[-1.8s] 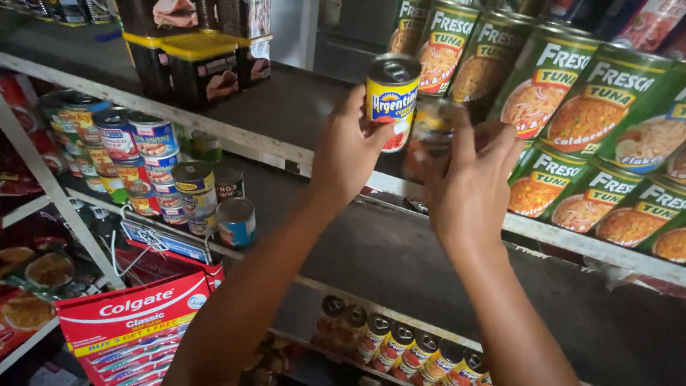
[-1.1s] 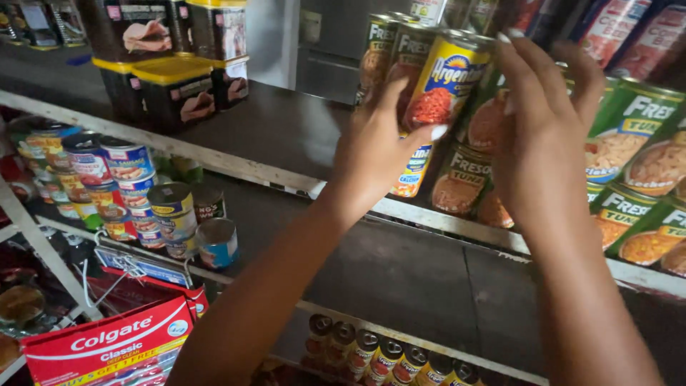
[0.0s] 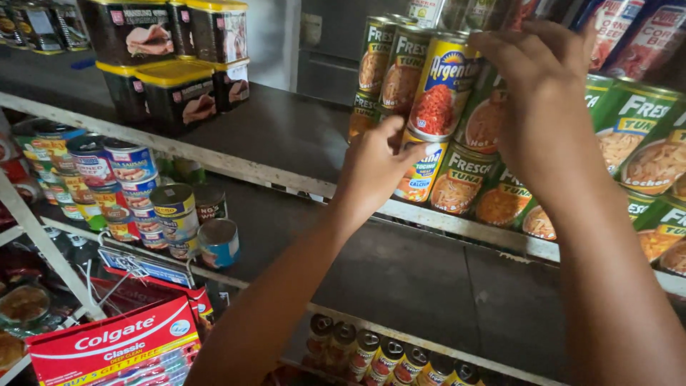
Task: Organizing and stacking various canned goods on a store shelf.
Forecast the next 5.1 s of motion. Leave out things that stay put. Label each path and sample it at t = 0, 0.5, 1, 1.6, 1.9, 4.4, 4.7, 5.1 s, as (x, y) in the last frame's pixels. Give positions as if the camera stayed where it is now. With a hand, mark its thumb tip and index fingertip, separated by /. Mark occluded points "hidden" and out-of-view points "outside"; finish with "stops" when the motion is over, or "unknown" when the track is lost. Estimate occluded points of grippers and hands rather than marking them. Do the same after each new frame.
Argentina corned beef can: (442, 86) (395, 89) stops
Argentina tocino can: (420, 169) (417, 172) (379, 163) stops
Argentina tocino can: hidden hidden hidden hidden hidden (300, 139) (319, 131) (325, 138)
left hand: (427, 150)/(414, 136) (428, 140)/(415, 130) (431, 318)/(434, 307) outside outside (318, 138)/(277, 74) (335, 135)/(314, 78) (333, 146)/(321, 94)

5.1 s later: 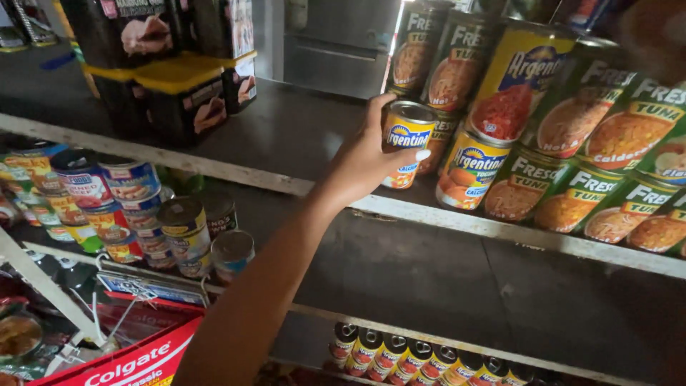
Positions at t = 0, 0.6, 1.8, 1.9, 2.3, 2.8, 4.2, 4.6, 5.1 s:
Argentina tocino can: (405, 146) (422, 170) (429, 164) (428, 162) (424, 160) (422, 162) hidden hidden hidden
Argentina meat loaf can: hidden (454, 90) (456, 73) (455, 72) (446, 76) (444, 84) hidden hidden hidden
left hand: (418, 154)/(396, 97) (435, 160)/(417, 109) (443, 136)/(426, 109) (444, 138)/(433, 114) (440, 136)/(424, 117) (433, 166)/(410, 131) outside outside (519, 377)/(519, 355)
right hand: (543, 129)/(609, 51) (478, 117)/(524, 43) (512, 48)/(519, 35) (526, 32)/(517, 29) (500, 52)/(502, 42) (609, 140)/(591, 120) outside outside (517, 383)/(512, 360)

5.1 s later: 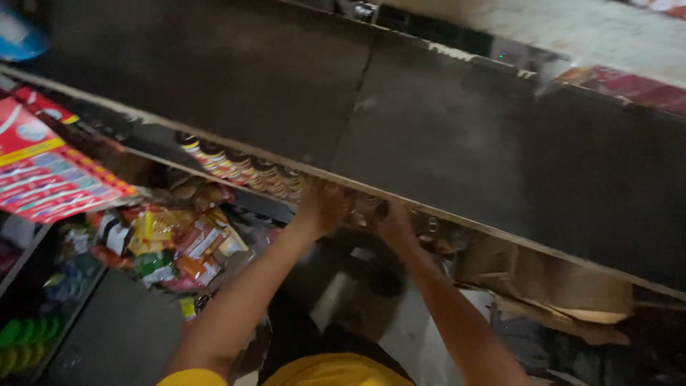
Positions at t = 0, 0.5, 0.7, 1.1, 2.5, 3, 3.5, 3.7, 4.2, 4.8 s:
yellow Argentina can: hidden (318, 235) (265, 166) (227, 88) (221, 121) (230, 114) (232, 122) (193, 112) (102, 90) (78, 84)
Argentina meat loaf can: hidden (372, 255) (353, 200) (298, 109) (228, 65) (215, 50) (214, 56) (158, 45) (31, 15) outside
left hand: (353, 204)/(359, 184) (330, 254)/(322, 207) (294, 171)/(255, 103) (267, 103)/(249, 26) (262, 113)/(278, 79) (259, 104)/(282, 81) (257, 107)/(270, 76) (221, 97)/(233, 66) (141, 80)/(148, 47) (164, 168)/(155, 149)
right hand: (374, 211)/(380, 190) (370, 236)/(390, 211) (360, 203)/(387, 179) (328, 128)/(343, 102) (283, 121)/(305, 85) (274, 110)/(293, 69) (298, 137)/(301, 109) (253, 128)/(258, 100) (158, 105)/(160, 78) (252, 205)/(251, 185)

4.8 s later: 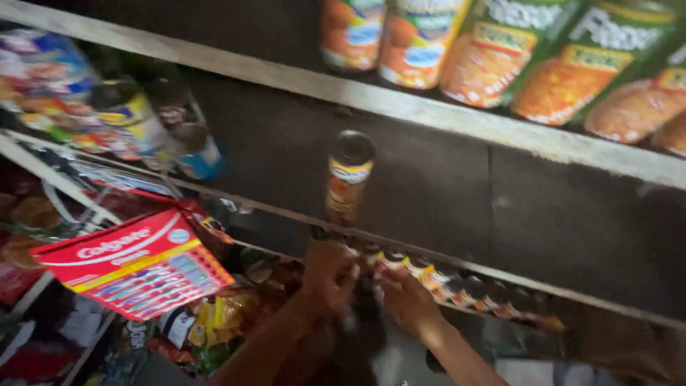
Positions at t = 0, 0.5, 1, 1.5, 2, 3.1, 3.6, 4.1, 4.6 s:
yellow Argentina can: (342, 208) (342, 208) (342, 208) (342, 208) (342, 208) (342, 208) (342, 208) (342, 208) (330, 199)
Argentina meat loaf can: (348, 168) (348, 168) (348, 168) (348, 168) (348, 168) (348, 168) (348, 168) (348, 168) (337, 155)
yellow Argentina can: hidden hidden (433, 290) (499, 233) (451, 210) (439, 220) (436, 227) (430, 221) (382, 214)
Argentina meat loaf can: hidden hidden (455, 303) (526, 248) (480, 224) (475, 183) (463, 183) (458, 180) (400, 172)
left hand: (357, 264)/(355, 249) (408, 272)/(405, 262) (430, 304)/(429, 271) (491, 237)/(477, 173) (448, 216)/(443, 163) (444, 219)/(432, 180) (439, 210)/(435, 185) (370, 219)/(361, 193) (321, 189)/(316, 158)
right hand: (391, 289)/(386, 270) (435, 280)/(447, 252) (440, 312)/(445, 288) (495, 246)/(519, 213) (466, 219)/(477, 196) (448, 200)/(463, 167) (445, 221)/(448, 188) (442, 216)/(449, 186) (399, 212)/(402, 178)

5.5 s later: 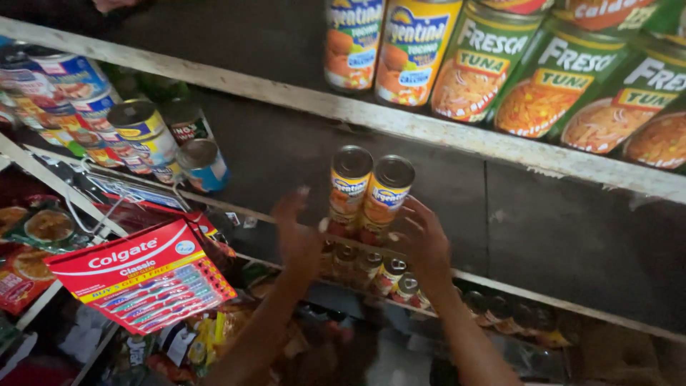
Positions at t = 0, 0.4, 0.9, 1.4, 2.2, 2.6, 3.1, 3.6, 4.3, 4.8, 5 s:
Argentina meat loaf can: (386, 190) (399, 195) stops
Argentina corned beef can: hidden hidden hidden (494, 266) (466, 226) (468, 231) (460, 239) (458, 244) (435, 244) (413, 240) (411, 240)
Argentina corned beef can: hidden hidden (406, 294) (539, 263) (512, 240) (550, 211) (500, 206) (492, 206) (464, 208) (440, 204) (438, 203)
left hand: (337, 220)/(310, 189) (384, 323)/(397, 305) (380, 319)/(385, 305) (495, 275)/(479, 208) (458, 248)/(454, 211) (458, 249)/(454, 211) (454, 248)/(456, 214) (455, 247)/(454, 211) (334, 224)/(311, 207) (348, 207)/(346, 180) (346, 211)/(344, 186)
right hand: (398, 237)/(405, 203) (401, 314)/(402, 295) (405, 310)/(405, 286) (508, 263)/(540, 237) (474, 253)/(487, 232) (505, 230)/(531, 201) (466, 225)/(480, 189) (459, 235)/(474, 199) (442, 236)/(448, 211) (421, 235)/(428, 213) (421, 234)/(428, 212)

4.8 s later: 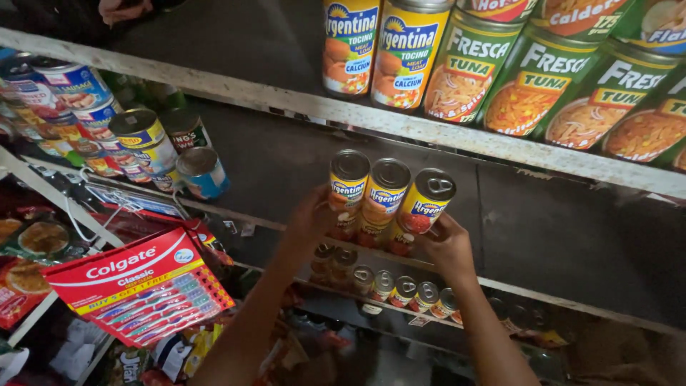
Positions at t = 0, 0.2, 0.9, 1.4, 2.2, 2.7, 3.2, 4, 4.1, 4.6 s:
Argentina corned beef can: hidden hidden hidden hidden (470, 237) (469, 238) (459, 245) (457, 245) (453, 244) (433, 250)
Argentina corned beef can: hidden hidden hidden hidden (565, 222) (498, 205) (489, 205) (477, 204) (474, 204) (453, 213)
left hand: (339, 208)/(337, 183) (338, 213)/(335, 189) (327, 292)/(328, 275) (333, 282)/(322, 256) (476, 250)/(468, 210) (483, 250)/(470, 213) (465, 229)/(460, 207) (455, 242)/(448, 212) (455, 245)/(442, 214) (421, 282)/(417, 254)
right hand: (411, 235)/(417, 214) (411, 235)/(418, 212) (365, 306)/(368, 284) (344, 279)/(357, 265) (569, 224)/(593, 199) (491, 213)/(513, 184) (486, 211)/(501, 183) (473, 234)/(472, 212) (472, 235)/(473, 214) (454, 244)/(453, 225)

